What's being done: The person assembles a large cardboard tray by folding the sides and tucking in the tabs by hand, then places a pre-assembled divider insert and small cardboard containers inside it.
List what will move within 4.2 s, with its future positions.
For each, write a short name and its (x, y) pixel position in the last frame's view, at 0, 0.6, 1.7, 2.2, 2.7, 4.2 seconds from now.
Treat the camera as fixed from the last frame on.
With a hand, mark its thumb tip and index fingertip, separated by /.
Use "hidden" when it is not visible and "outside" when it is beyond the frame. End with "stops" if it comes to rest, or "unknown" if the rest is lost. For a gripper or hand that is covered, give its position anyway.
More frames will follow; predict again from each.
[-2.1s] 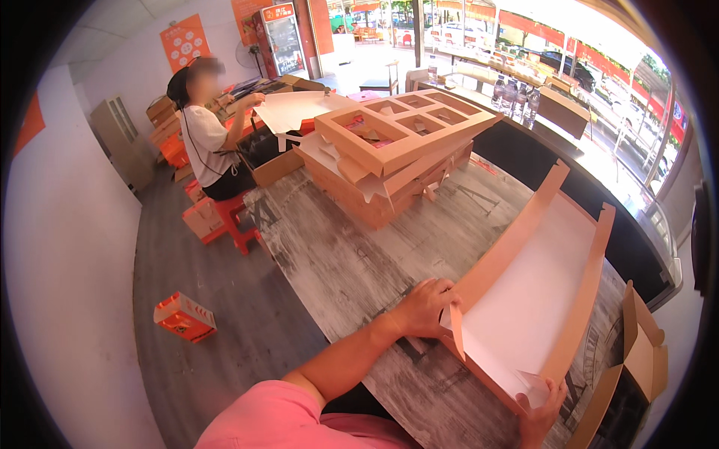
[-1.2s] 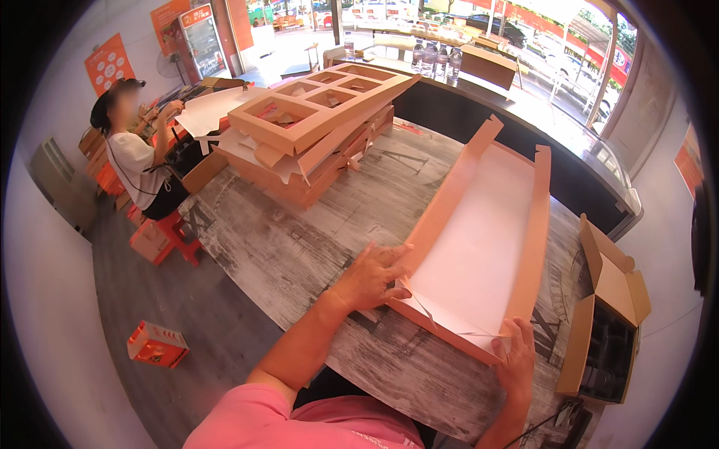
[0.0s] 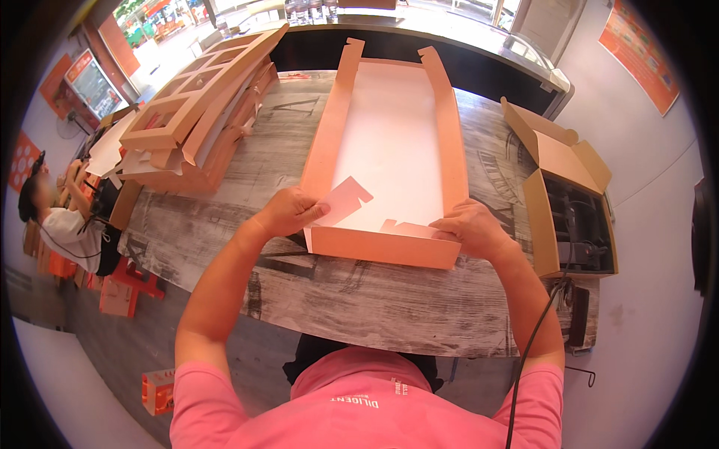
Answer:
left hand: (328, 212)/(314, 219) (355, 213)/(332, 221) (359, 222)/(336, 227) (356, 231)/(336, 231) (342, 231)/(348, 213) (321, 253)/(312, 247)
right hand: (437, 234)/(437, 230) (431, 232)/(449, 234) (427, 231)/(440, 233) (428, 235)/(438, 232) (436, 234)/(445, 231) (453, 275)/(464, 245)

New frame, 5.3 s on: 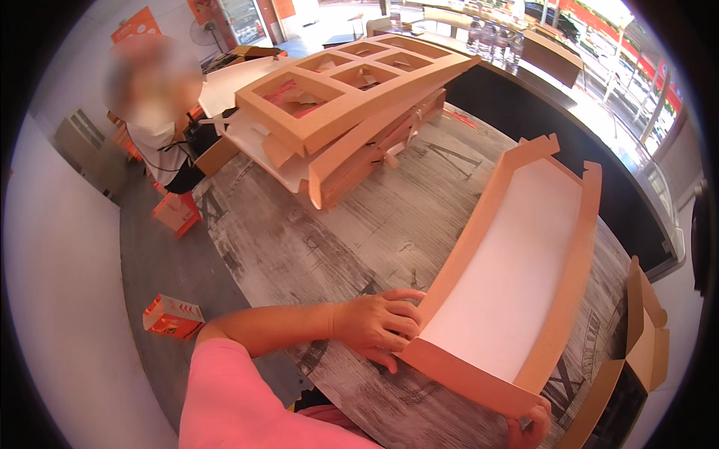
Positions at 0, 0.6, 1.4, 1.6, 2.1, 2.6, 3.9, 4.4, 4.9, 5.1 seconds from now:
left hand: (397, 369)/(392, 346) (408, 364)/(411, 347) (422, 363)/(424, 356) (425, 360)/(421, 353) (431, 355)/(413, 346) (432, 355)/(421, 341) (452, 387)/(449, 376) (445, 380)/(436, 347) (445, 373)/(430, 339) (423, 347)/(408, 321)
right hand: (506, 419)/(520, 415) (509, 411)/(518, 408) (511, 409)/(518, 402) (512, 409)/(523, 398) (517, 396)/(539, 379) (504, 406)/(521, 389) (465, 393)/(473, 392) (470, 398)/(478, 387) (469, 399)/(481, 387) (501, 388)/(512, 379)

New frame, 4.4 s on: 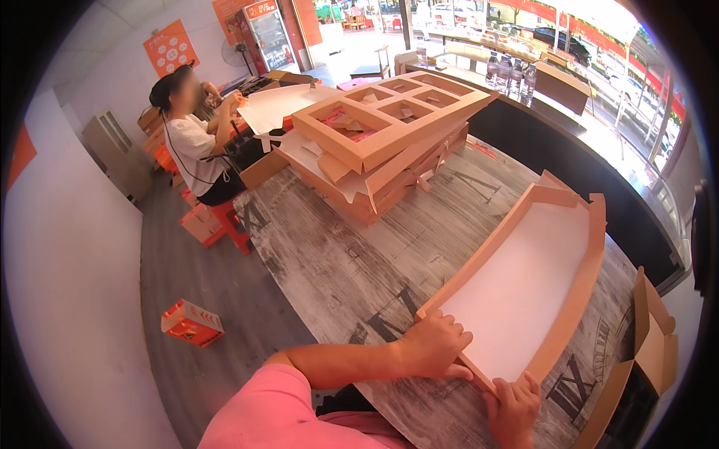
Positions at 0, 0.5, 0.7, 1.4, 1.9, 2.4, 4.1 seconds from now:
large cardboard tray with white interior: (522, 292) (524, 289) (519, 286) (516, 260) (529, 292) (513, 323) (514, 295)
left hand: (468, 376)/(459, 346) (468, 369)/(454, 340) (448, 346)/(435, 324) (508, 343)/(506, 319) (449, 276)/(463, 272) (460, 348)/(475, 333) (481, 315)/(484, 305)
right hand: (490, 393)/(498, 383) (490, 393)/(501, 381) (519, 381)/(528, 372) (544, 360)/(551, 354) (584, 383)/(596, 377) (543, 385)/(551, 378) (518, 363)/(517, 336)

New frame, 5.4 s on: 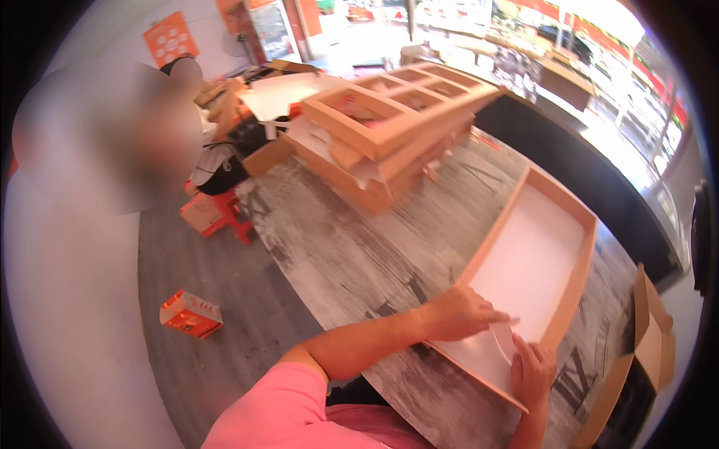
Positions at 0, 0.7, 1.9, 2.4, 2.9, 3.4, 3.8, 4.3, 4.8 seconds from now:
large cardboard tray with white interior: (522, 281) (514, 275) (519, 271) (514, 271) (517, 269) (510, 265) (512, 261) stops
left hand: (488, 324)/(510, 316) (469, 313)/(499, 313) (451, 337)/(469, 337) (411, 329)/(441, 316) (426, 339)/(438, 314) (439, 326)/(451, 309) (442, 323)/(458, 286) (442, 319)/(457, 307) (441, 317)/(457, 309)
right hand: (520, 354)/(515, 337) (515, 348)/(508, 332) (518, 370)/(519, 358) (509, 411)/(521, 373) (519, 390)/(527, 368) (531, 381)/(543, 373) (532, 380)/(547, 373) (528, 377)/(539, 365) (529, 377)/(536, 364)

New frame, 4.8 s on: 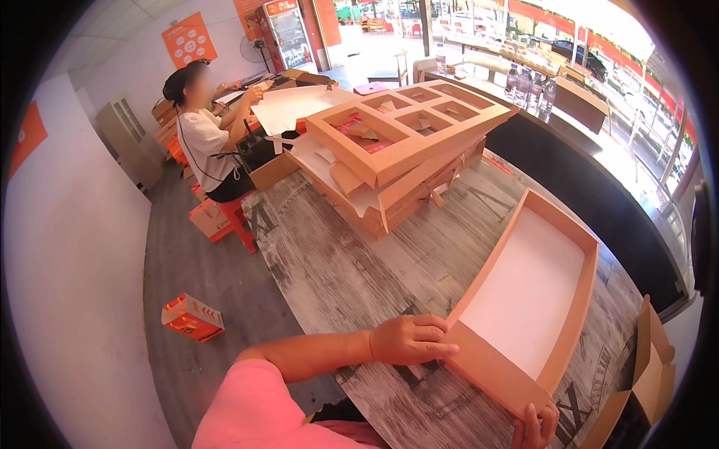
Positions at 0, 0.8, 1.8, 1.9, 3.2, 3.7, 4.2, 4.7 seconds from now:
left hand: (440, 351)/(458, 346) (440, 354)/(458, 345) (445, 348)/(456, 339) (446, 347)/(457, 337) (454, 354)/(462, 340) (483, 394)/(474, 375) (486, 392)/(476, 373) (484, 389)/(471, 367)
right hand: (522, 418)/(530, 406) (523, 413)/(532, 400) (524, 411)/(533, 401) (525, 410)/(534, 400) (522, 406)/(531, 397) (498, 397)/(509, 387) (498, 403)/(512, 384) (489, 399)/(501, 394)

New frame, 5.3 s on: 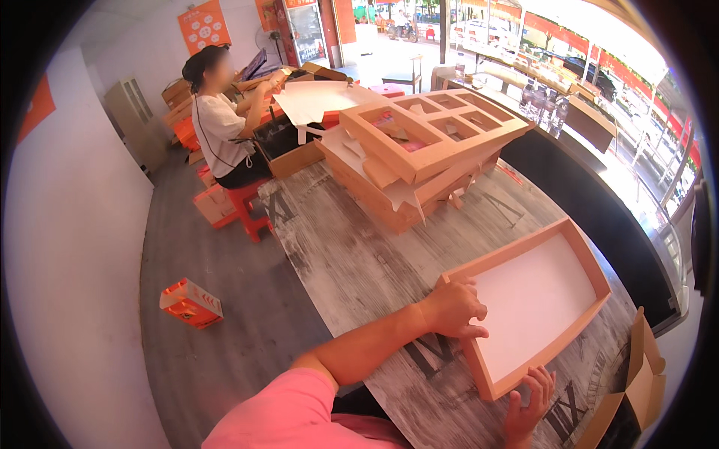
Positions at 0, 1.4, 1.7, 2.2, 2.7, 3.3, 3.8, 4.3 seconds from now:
left hand: (482, 335)/(472, 320) (465, 269)/(464, 254) (459, 268)/(461, 245) (461, 259)/(460, 243) (464, 262)/(463, 246) (463, 257)/(462, 247) (471, 170)/(454, 145) (436, 163)/(414, 153)
right hand: (510, 392)/(523, 383) (500, 392)/(513, 376) (524, 383)/(544, 365) (530, 380)/(537, 371) (525, 380)/(530, 373) (517, 384)/(523, 376) (509, 388)/(520, 385) (504, 385)/(517, 376)

